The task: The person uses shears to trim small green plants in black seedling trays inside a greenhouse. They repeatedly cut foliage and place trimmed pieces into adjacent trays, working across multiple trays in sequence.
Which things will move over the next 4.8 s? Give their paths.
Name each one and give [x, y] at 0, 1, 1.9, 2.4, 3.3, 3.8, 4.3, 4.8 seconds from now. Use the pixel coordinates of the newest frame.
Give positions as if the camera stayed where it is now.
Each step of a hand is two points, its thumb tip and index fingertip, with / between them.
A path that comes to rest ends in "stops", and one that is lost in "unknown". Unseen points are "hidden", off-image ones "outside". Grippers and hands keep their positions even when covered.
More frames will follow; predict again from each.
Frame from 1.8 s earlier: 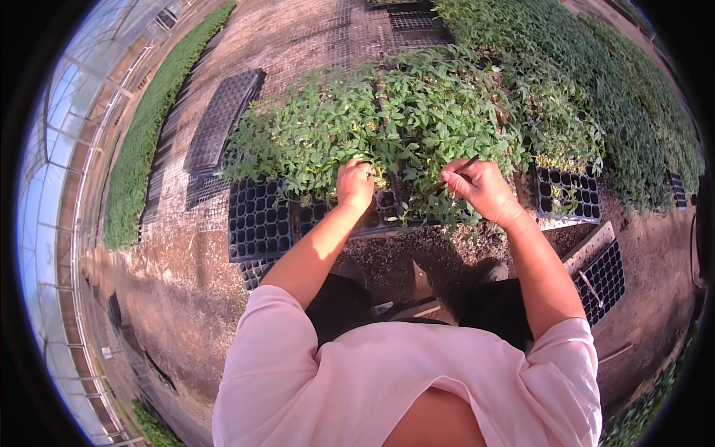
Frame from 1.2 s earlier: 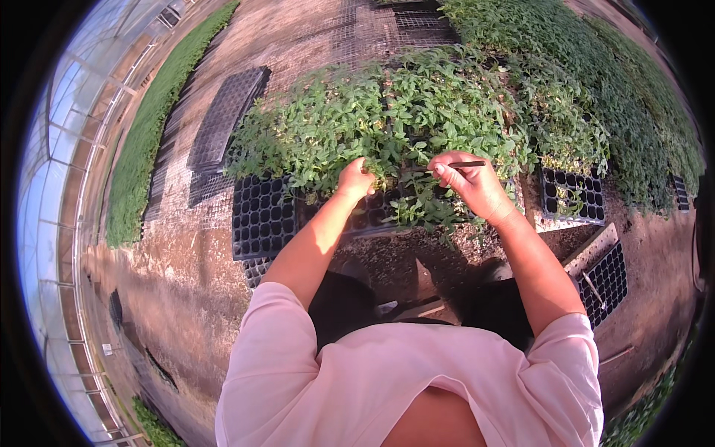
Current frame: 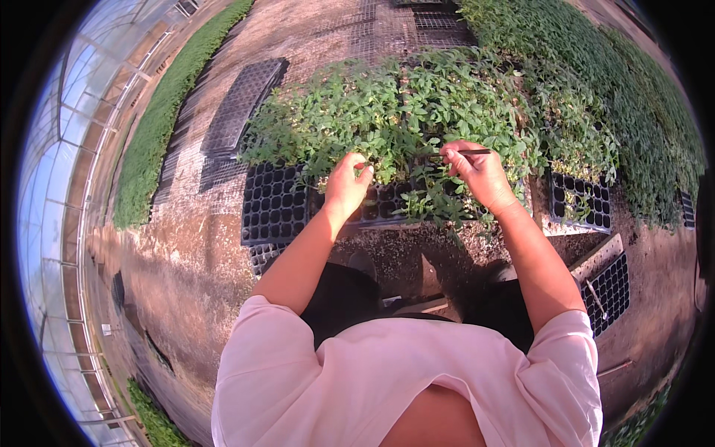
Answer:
long black tweezers: [452, 154] [462, 152] [426, 156] [439, 146] [510, 134] [523, 155] [545, 162] [531, 155]
left hand: [369, 170]/[364, 163] [359, 196]/[374, 182] [364, 194]/[379, 186] [372, 172]/[383, 165] [380, 233]/[384, 229] [430, 238]/[436, 218] [435, 211]/[435, 189] [340, 200]/[343, 182]
right hand: [446, 154]/[444, 151] [458, 151]/[454, 151] [412, 155]/[407, 155] [442, 136]/[438, 143] [523, 119]/[512, 130] [526, 149]/[520, 153] [550, 156]/[542, 158] [539, 147]/[529, 150]

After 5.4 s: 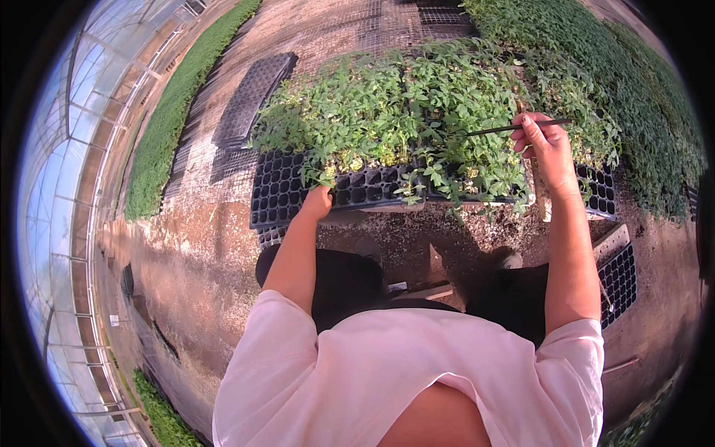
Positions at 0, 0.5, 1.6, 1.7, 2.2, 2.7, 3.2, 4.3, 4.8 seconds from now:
long black tweezers: [517, 127] [546, 148] [564, 159] [563, 160] [570, 153] [541, 157] [563, 163] [562, 163] [575, 170]
left hand: [329, 195]/[330, 187] [412, 252]/[419, 246] [479, 165]/[487, 155] [477, 168]/[484, 159] [483, 168]/[487, 160] [467, 187]/[463, 182] [461, 168]/[457, 161] [458, 165]/[458, 157] [469, 165]/[472, 153]
right hand: [525, 118]/[515, 122] [559, 136]/[548, 142] [566, 147]/[563, 156] [567, 147]/[564, 157] [578, 140]/[573, 148] [546, 150]/[541, 154] [574, 158]/[566, 159] [581, 162]/[572, 163] [590, 159]/[579, 168]

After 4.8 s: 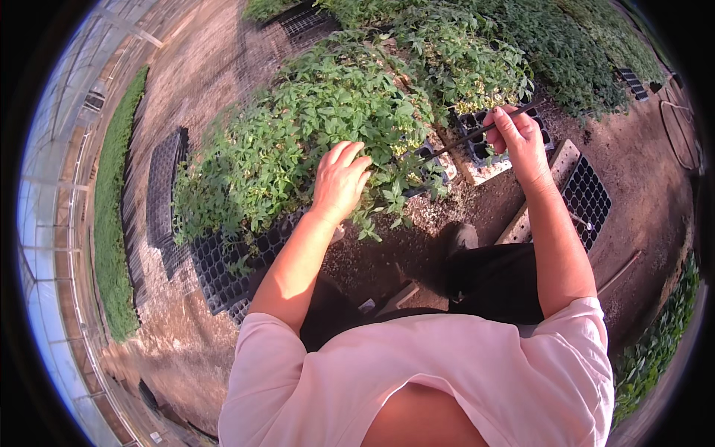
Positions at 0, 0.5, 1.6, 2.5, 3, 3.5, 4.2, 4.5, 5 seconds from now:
long black tweezers: [480, 131] [467, 129] [401, 146] [408, 130] [401, 133] [429, 115] [294, 174] [263, 185] [238, 196]
small green seedling: hidden hidden hidden [370, 158] [373, 158] [379, 145] [268, 224] [251, 227] [240, 241]
left hand: [367, 175]/[365, 161] [348, 176]/[346, 159] [370, 195]/[374, 188] [379, 206]/[375, 198] [379, 214]/[378, 202] [379, 218]/[381, 203] [318, 281]/[314, 272] [291, 269]/[291, 264] [285, 262]/[278, 240]
right hand: [492, 111]/[485, 126] [471, 123]/[466, 127] [411, 138]/[415, 135] [406, 122]/[408, 125] [400, 123]/[402, 129] [427, 106]/[421, 114] [291, 155]/[291, 167] [252, 186]/[261, 191] [229, 199]/[241, 194]

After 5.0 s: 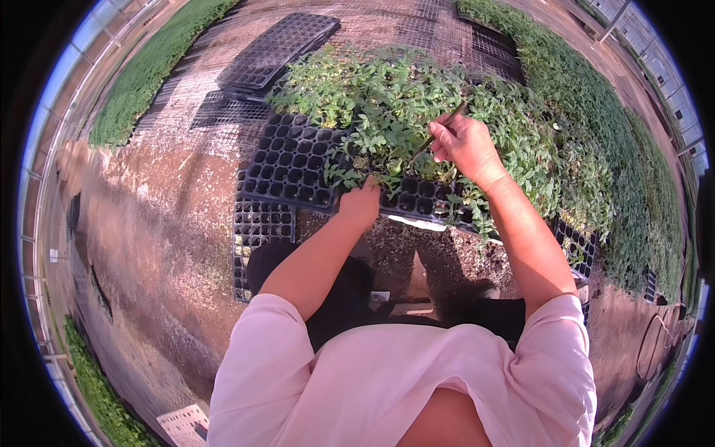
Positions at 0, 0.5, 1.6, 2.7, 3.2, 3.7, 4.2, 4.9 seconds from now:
long black tweezers: [438, 132] [553, 189] [591, 212] [573, 187] [558, 189] [570, 183] [550, 164] [561, 173]
left hand: [366, 208]/[374, 186] [369, 202]/[367, 180] [505, 211]/[510, 213] [505, 201]/[509, 194] [509, 176]/[519, 164] [497, 185]/[500, 179] [498, 185]/[503, 177] [497, 180]/[504, 167]
right hand: [434, 127]/[437, 132] [565, 182]/[559, 184] [598, 209]/[591, 208] [573, 188]/[570, 183] [562, 191]/[559, 187] [574, 182]/[569, 182] [556, 158]/[550, 162] [569, 170]/[561, 170]

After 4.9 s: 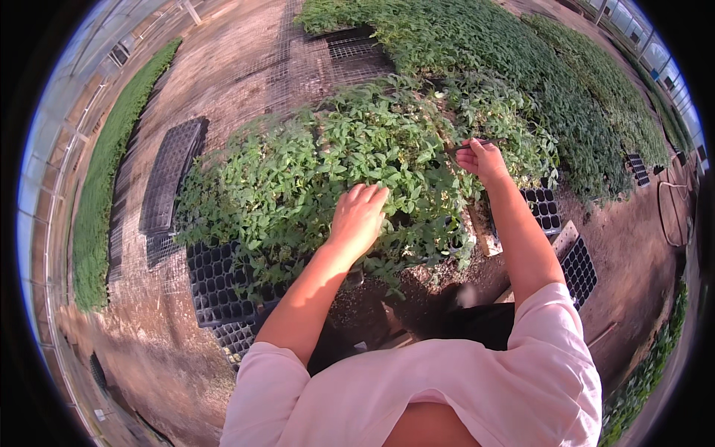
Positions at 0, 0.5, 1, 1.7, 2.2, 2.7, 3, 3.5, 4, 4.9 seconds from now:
long black tweezers: [464, 146] [472, 173] [462, 219] [429, 230] [409, 238] [566, 191] [575, 208] [554, 188] [576, 209] [427, 165]
small green seedling: [425, 145] [400, 189] [391, 238] [387, 248] [378, 252] hidden hidden hidden hidden hidden
small green seedling: hidden hidden hidden hidden hidden hidden hidden [540, 178] [563, 185] [401, 169]
left hand: [381, 213]/[382, 195] [376, 275]/[371, 264] [387, 303]/[387, 286] [412, 300]/[410, 275] [373, 289]/[374, 262] [389, 281]/[389, 266] [390, 231]/[390, 214] [380, 231]/[379, 215] [384, 220]/[385, 204] [407, 232]/[411, 208]
right hand: [471, 138]/[462, 143] [494, 159]/[481, 165] [484, 205]/[470, 210] [426, 225]/[420, 231] [410, 235]/[412, 236] [581, 191]/[571, 190] [575, 201]/[570, 202] [556, 184]/[552, 190] [579, 205]/[572, 202] [424, 161]/[427, 168]

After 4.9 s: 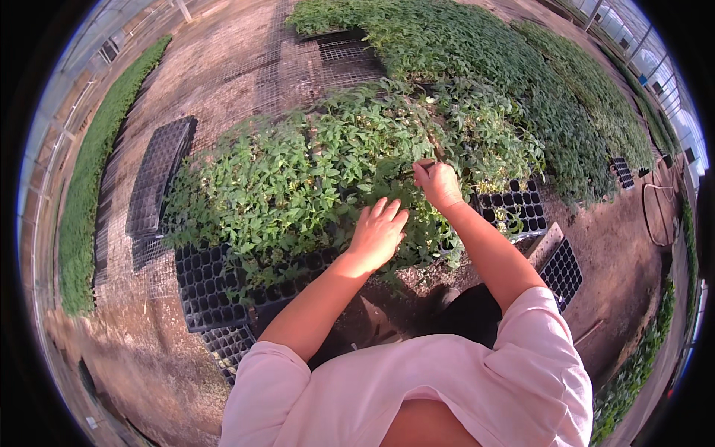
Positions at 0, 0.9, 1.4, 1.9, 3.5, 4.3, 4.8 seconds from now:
long black tweezers: [418, 169] [418, 134] [412, 142] [425, 134] [318, 235] [378, 220] [557, 208]
small green seedling: hidden hidden [378, 153] [385, 134] [279, 259] hidden hidden
left hand: [398, 234]/[402, 211] [413, 208]/[414, 186] [413, 213]/[414, 191] [401, 239]/[407, 212] [342, 267]/[317, 247] [309, 286]/[287, 268] [336, 265]/[331, 256]
right hand: [415, 164]/[417, 172] [419, 128]/[419, 133] [419, 131]/[416, 136] [442, 124]/[435, 129] [317, 224]/[318, 226] [385, 218]/[380, 213] [563, 202]/[557, 202]

